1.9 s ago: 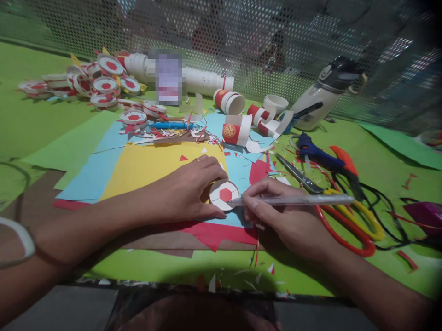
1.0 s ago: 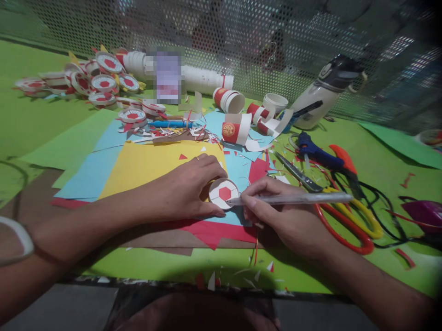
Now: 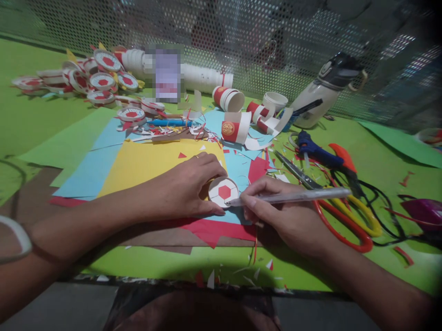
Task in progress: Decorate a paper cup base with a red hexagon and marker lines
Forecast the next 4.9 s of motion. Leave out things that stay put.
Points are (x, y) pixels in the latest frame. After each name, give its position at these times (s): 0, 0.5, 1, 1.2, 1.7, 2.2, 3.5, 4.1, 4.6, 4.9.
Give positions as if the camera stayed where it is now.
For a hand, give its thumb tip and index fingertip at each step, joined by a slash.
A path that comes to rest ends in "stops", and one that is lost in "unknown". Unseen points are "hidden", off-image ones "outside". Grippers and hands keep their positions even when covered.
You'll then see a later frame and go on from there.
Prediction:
silver marker pen: (288, 197) (288, 196) (288, 196) (287, 196) (288, 198) (288, 196) (288, 198) (290, 195) (289, 199) (332, 185)
left hand: (226, 209)/(226, 183) (226, 209)/(226, 184) (226, 208)/(226, 184) (226, 209)/(226, 184) (226, 208)/(226, 184) (224, 208)/(224, 186) (225, 208)/(227, 184) (226, 206)/(230, 184) (225, 206)/(231, 186) (223, 205)/(234, 190)
right hand: (242, 197)/(245, 206) (241, 197)/(243, 205) (243, 195)/(243, 204) (241, 197)/(243, 205) (242, 202)/(245, 209) (243, 196)/(244, 203) (240, 200)/(242, 208) (244, 198)/(246, 206) (241, 203)/(242, 211) (273, 168)/(263, 172)

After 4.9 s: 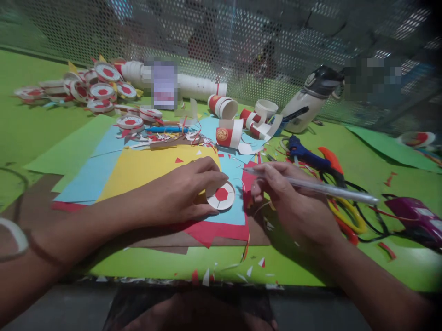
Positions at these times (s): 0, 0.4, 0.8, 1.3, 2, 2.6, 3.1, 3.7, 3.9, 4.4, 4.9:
white paper cup base with red hexagon: (221, 195) (229, 203) (231, 196) (224, 195) (221, 189) (217, 196) stops
silver marker pen: (311, 185) (286, 195) (289, 193) (286, 197) (283, 200) (281, 192) (276, 197) stops
left hand: (217, 206)/(227, 192) (224, 217)/(242, 187) (226, 212)/(235, 183) (225, 213)/(238, 169) (223, 206)/(232, 169) (219, 209)/(231, 173) (219, 209)/(231, 172) (218, 209)/(231, 172) (217, 209)/(231, 173) (217, 208)/(231, 174) (217, 209)/(230, 176)
right hand: (261, 171)/(252, 175) (245, 187)/(242, 182) (246, 189)/(248, 183) (241, 188)/(245, 191) (235, 197)/(242, 193) (242, 184)/(234, 198) (234, 194)/(235, 204) stops

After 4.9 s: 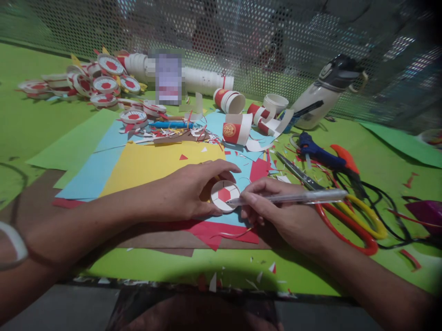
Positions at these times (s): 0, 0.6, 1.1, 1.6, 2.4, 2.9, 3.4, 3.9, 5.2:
white paper cup base with red hexagon: (225, 196) (225, 196) (225, 195) (226, 196) (226, 196) (226, 196) (227, 196) (226, 196) (239, 201)
silver marker pen: (287, 199) (287, 198) (287, 198) (287, 198) (287, 197) (286, 199) (288, 197) (287, 200) (299, 194)
left hand: (225, 209)/(238, 175) (224, 209)/(238, 175) (225, 208)/(238, 175) (225, 209)/(238, 177) (223, 207)/(238, 178) (224, 207)/(239, 179) (228, 207)/(241, 179) (226, 207)/(242, 179) (236, 217)/(257, 178)
right hand: (242, 193)/(242, 203) (243, 194)/(243, 204) (242, 194)/(244, 204) (240, 194)/(242, 204) (242, 193)/(241, 203) (241, 196)/(245, 210) (244, 194)/(246, 206) (240, 196)/(244, 210) (247, 192)/(250, 184)

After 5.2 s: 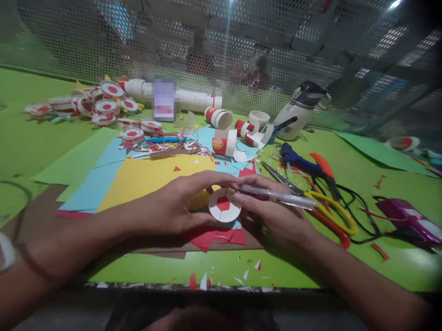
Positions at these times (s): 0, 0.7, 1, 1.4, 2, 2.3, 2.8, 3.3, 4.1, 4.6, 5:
white paper cup base with red hexagon: (224, 205) (217, 198) stops
silver marker pen: (272, 196) (285, 187) (273, 193) (266, 197) (264, 198) stops
left hand: (222, 218)/(238, 185) (213, 211)/(225, 175) (214, 213)/(223, 178) (212, 212)/(223, 184) (216, 215)/(221, 191) stops
right hand: (231, 196)/(234, 189) (252, 175)/(246, 172) (244, 186)/(235, 197) (234, 195)/(238, 203) stops

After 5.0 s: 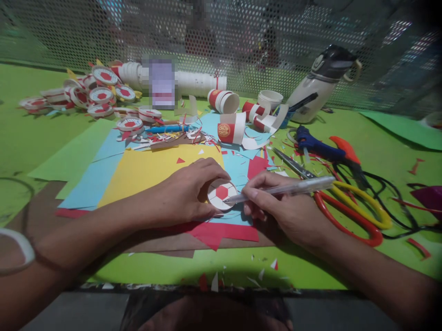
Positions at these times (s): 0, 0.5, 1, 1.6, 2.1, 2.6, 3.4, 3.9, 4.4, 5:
white paper cup base with red hexagon: (222, 193) (222, 194) (223, 194) (224, 195) (226, 196) (233, 200) (237, 197) (231, 188) (224, 198) (224, 199)
silver marker pen: (280, 190) (280, 193) (280, 191) (281, 194) (281, 194) (297, 183) (302, 185) (293, 186) (323, 166) (284, 186)
left hand: (222, 208)/(229, 186) (220, 207)/(228, 185) (219, 206)/(231, 186) (217, 206)/(235, 187) (223, 206)/(241, 188) (232, 216)/(239, 180) (231, 212)/(242, 170) (231, 206)/(241, 170) (220, 212)/(241, 181) (221, 211)/(239, 178)
right hand: (244, 191)/(248, 201) (244, 197)/(249, 205) (244, 192)/(250, 204) (243, 198)/(248, 207) (243, 197)/(248, 207) (256, 174)/(249, 170) (254, 180)/(258, 179) (244, 194)/(251, 185) (278, 161)/(268, 174) (244, 189)/(248, 199)

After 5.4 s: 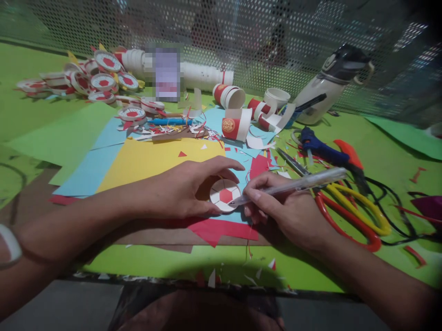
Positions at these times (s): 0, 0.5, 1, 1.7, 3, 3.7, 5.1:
silver marker pen: (288, 188) (287, 188) (287, 187) (287, 189) (287, 188) (287, 190) (306, 169)
right hand: (244, 191)/(248, 198) (243, 191)/(248, 198) (244, 190)/(247, 198) (244, 192)/(247, 200) (243, 190)/(246, 199) (244, 197)/(251, 208) (274, 162)/(270, 149)

